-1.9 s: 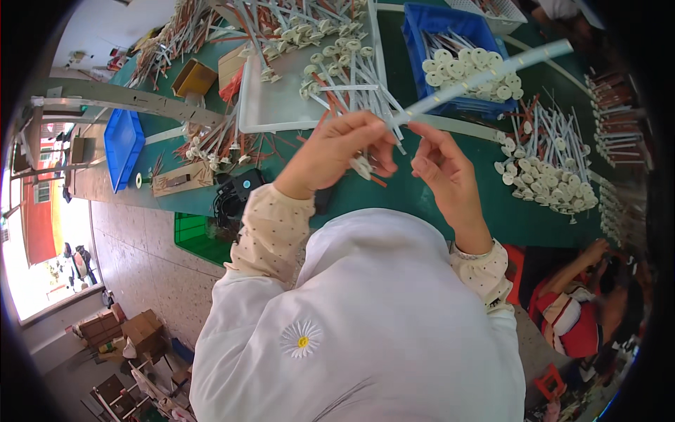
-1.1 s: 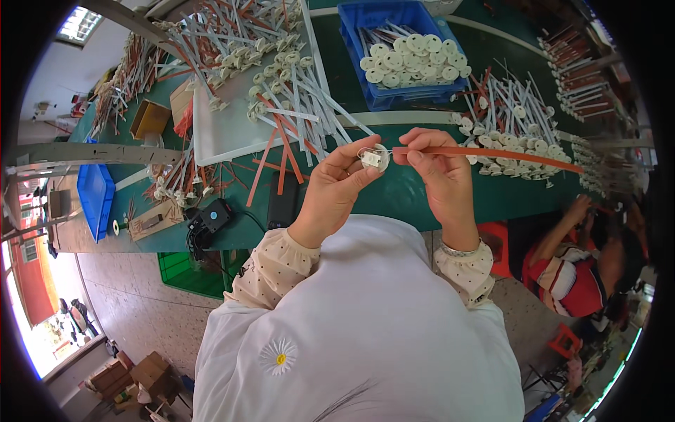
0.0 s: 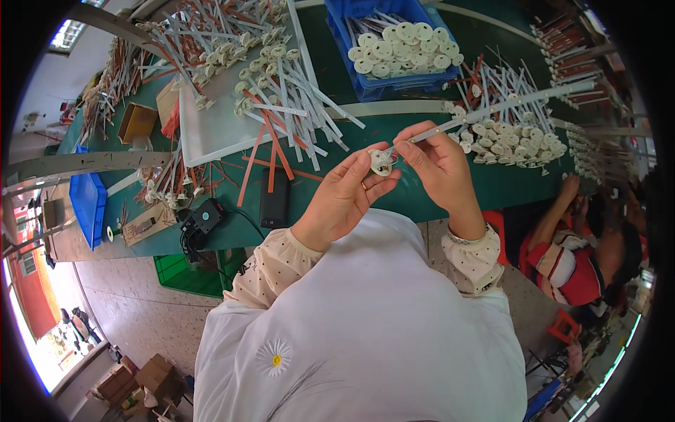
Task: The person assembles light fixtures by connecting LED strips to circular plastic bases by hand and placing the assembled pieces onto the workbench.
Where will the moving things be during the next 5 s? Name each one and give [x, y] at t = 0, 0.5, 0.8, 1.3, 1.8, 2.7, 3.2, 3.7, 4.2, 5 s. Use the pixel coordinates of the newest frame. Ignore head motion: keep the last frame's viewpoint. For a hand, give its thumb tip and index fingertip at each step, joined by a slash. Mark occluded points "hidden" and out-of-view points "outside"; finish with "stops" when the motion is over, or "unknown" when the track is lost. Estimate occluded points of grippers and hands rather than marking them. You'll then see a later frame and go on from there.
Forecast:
LED strip with round white base: [480, 113] [477, 103] [473, 96] [468, 92] [459, 100] [478, 113] [481, 115] [421, 89] [407, 77] [441, 69]
left hand: [360, 153]/[383, 146] [360, 160]/[384, 151] [361, 161]/[389, 158] [363, 166]/[390, 166] [366, 168]/[392, 169] [365, 163]/[392, 162] [367, 168]/[392, 168] [374, 145]/[403, 153] [379, 133]/[416, 147] [398, 143]/[423, 147]
right hand: [404, 144]/[400, 138] [401, 150]/[399, 148] [398, 157]/[397, 156] [395, 165]/[395, 161] [398, 164]/[398, 166] [404, 160]/[402, 160] [398, 167]/[397, 164] [409, 143]/[410, 136] [414, 151]/[417, 136] [473, 146]/[475, 135]

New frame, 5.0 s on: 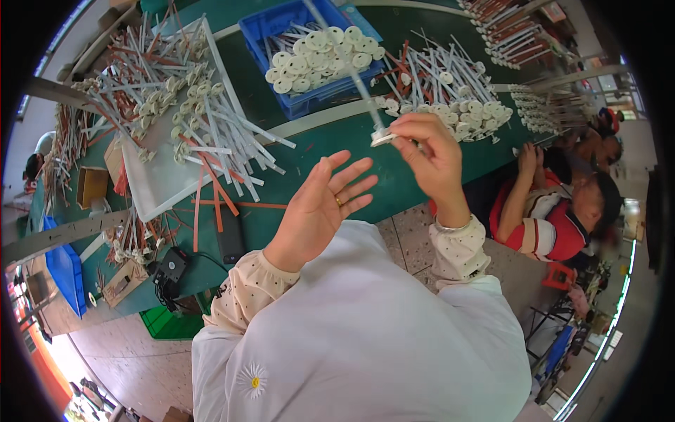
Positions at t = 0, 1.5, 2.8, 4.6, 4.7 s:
bunch of LED strips with bases: hidden [152, 96] [110, 144] [293, 144] [293, 144]
left hand: [319, 160]/[349, 155] [178, 184]/[173, 172] [143, 155]/[151, 151] [180, 178]/[177, 170] [184, 173]/[182, 165]
right hand: [400, 141]/[400, 129] [505, 115]/[511, 108] [375, 174]/[371, 161] [355, 183]/[351, 177] [360, 185]/[357, 179]

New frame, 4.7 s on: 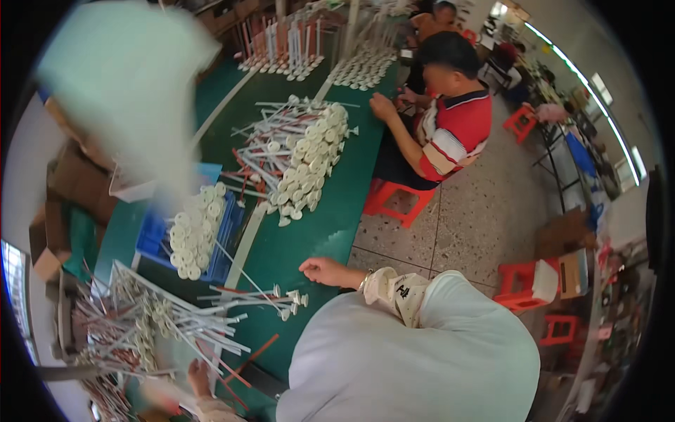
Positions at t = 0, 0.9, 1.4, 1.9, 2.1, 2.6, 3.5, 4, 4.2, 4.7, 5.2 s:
LED strip with round white base: hidden [187, 263] [253, 231] [251, 204] [273, 191] [270, 182] [282, 184] [298, 100] [306, 77] [320, 98] hidden
left hand: [201, 362]/[195, 358] [238, 302]/[232, 273] [262, 253]/[275, 226] [303, 259]/[280, 228] [302, 266]/[291, 241] [300, 269]/[298, 248] [285, 284]/[286, 267] [280, 278]/[269, 263] [271, 294]/[262, 279] [259, 309]/[247, 295] [249, 325]/[235, 309]
right hand: [306, 274]/[301, 272] [263, 311]/[245, 291] [303, 257]/[288, 226] [321, 254]/[318, 244] [326, 259]/[327, 256] [324, 265]/[323, 265] [292, 269]/[298, 266] [313, 158]/[306, 151] [339, 103]/[333, 97] [332, 117]/[330, 115] [339, 274]/[334, 271]

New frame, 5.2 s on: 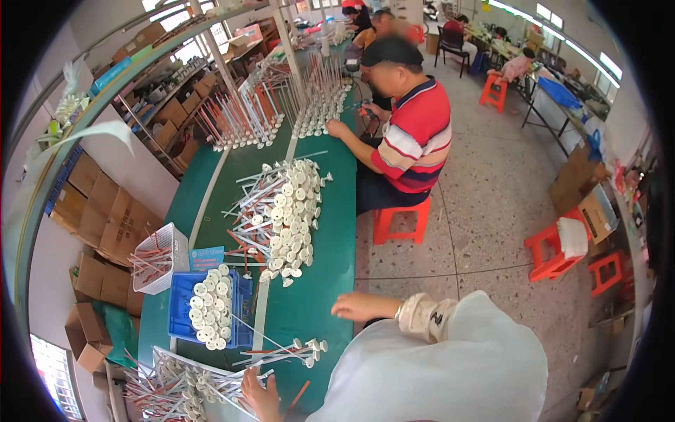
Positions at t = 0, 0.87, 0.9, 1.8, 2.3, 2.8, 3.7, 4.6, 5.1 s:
LED strip with round white base: [269, 339] [269, 339] [269, 339] [269, 339] [269, 339] [274, 259] [275, 266] [229, 311] [254, 301]
left hand: [273, 380]/[256, 371] [268, 383]/[250, 375] [269, 384]/[250, 377] [285, 386]/[277, 383] [317, 366]/[309, 359] [278, 354]/[248, 350] [269, 359]/[251, 349] [261, 340]/[265, 338] [280, 330]/[287, 325]
right hand: [340, 317]/[335, 315] [333, 201]/[328, 169] [326, 199]/[320, 166] [308, 344]/[301, 342] [308, 353]/[303, 349] [259, 337]/[253, 338] [259, 348]/[255, 345] [274, 334]/[262, 331] [289, 327]/[285, 322]

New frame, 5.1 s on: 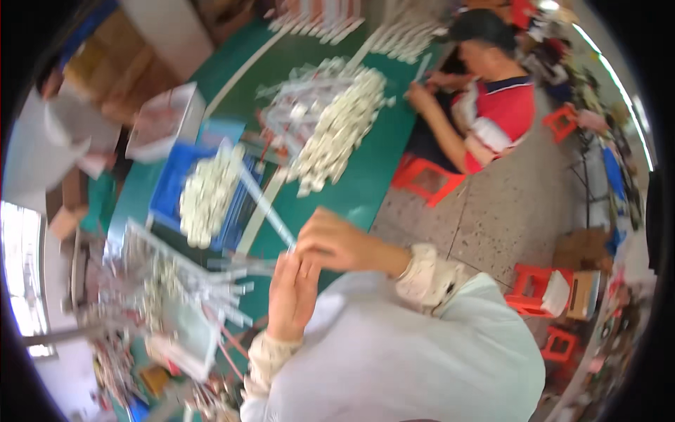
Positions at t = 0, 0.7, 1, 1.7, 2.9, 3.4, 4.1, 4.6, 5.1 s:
LED strip with round white base: [266, 207] [282, 125] hidden hidden hidden hidden hidden hidden hidden
LED strip with round white base: hidden [249, 267] [249, 267] [249, 260] [247, 242] [334, 51] [324, 85] hidden hidden
LED strip with round white base: hidden hidden hidden hidden [262, 264] [262, 264] [262, 264] [264, 268] [240, 266]
left hand: [291, 258]/[301, 254] [261, 318]/[252, 306] [266, 309]/[252, 299] [305, 301]/[292, 286] [299, 293]/[284, 285] [272, 295]/[243, 278] [274, 304]/[260, 289] [306, 294]/[298, 285] [298, 294]/[278, 276]
right hand: [305, 260]/[303, 253] [300, 146]/[300, 142] [306, 156]/[299, 154] [299, 267]/[284, 261] [301, 284]/[285, 286] [370, 76]/[364, 71] [370, 88]/[360, 79] [311, 274]/[299, 275] [299, 283]/[279, 266]

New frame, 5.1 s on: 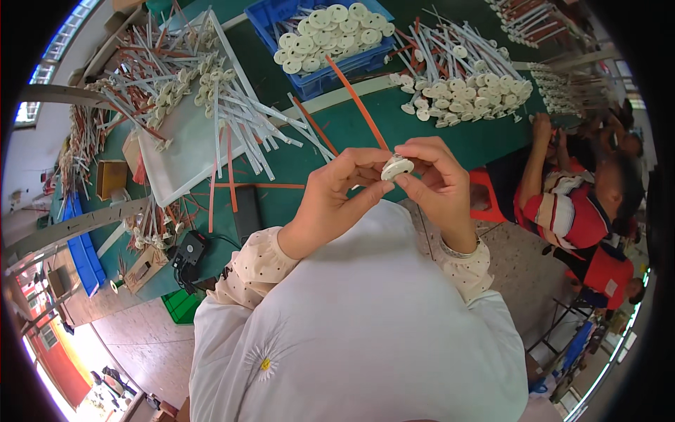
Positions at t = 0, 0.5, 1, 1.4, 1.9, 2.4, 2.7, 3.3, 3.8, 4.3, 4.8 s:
LED strip with round white base: [364, 111] [364, 103] [378, 99] [382, 107] [390, 99] [251, 112] [119, 192] [153, 204] hidden hidden hidden
LED strip with round white base: hidden hidden hidden hidden hidden [282, 159] [282, 159] [328, 141] [337, 135] [393, 143] [447, 112]
left hand: [385, 190]/[387, 156] [385, 183]/[379, 155] [388, 188]/[382, 167] [394, 187]/[389, 165] [390, 187]/[391, 168] [310, 215]/[306, 190] [165, 224]/[156, 214] [159, 220]/[151, 210] [351, 207]/[350, 181] [380, 208]/[378, 186] [356, 189]/[359, 168]
right hand: [397, 180]/[399, 148] [392, 177]/[391, 158] [404, 182]/[400, 170] [408, 180]/[406, 167] [403, 186]/[402, 173] [323, 202]/[304, 199] [318, 172]/[300, 156] [362, 172]/[353, 161] [380, 168]/[377, 157] [390, 171]/[385, 176] [399, 145]/[387, 145]

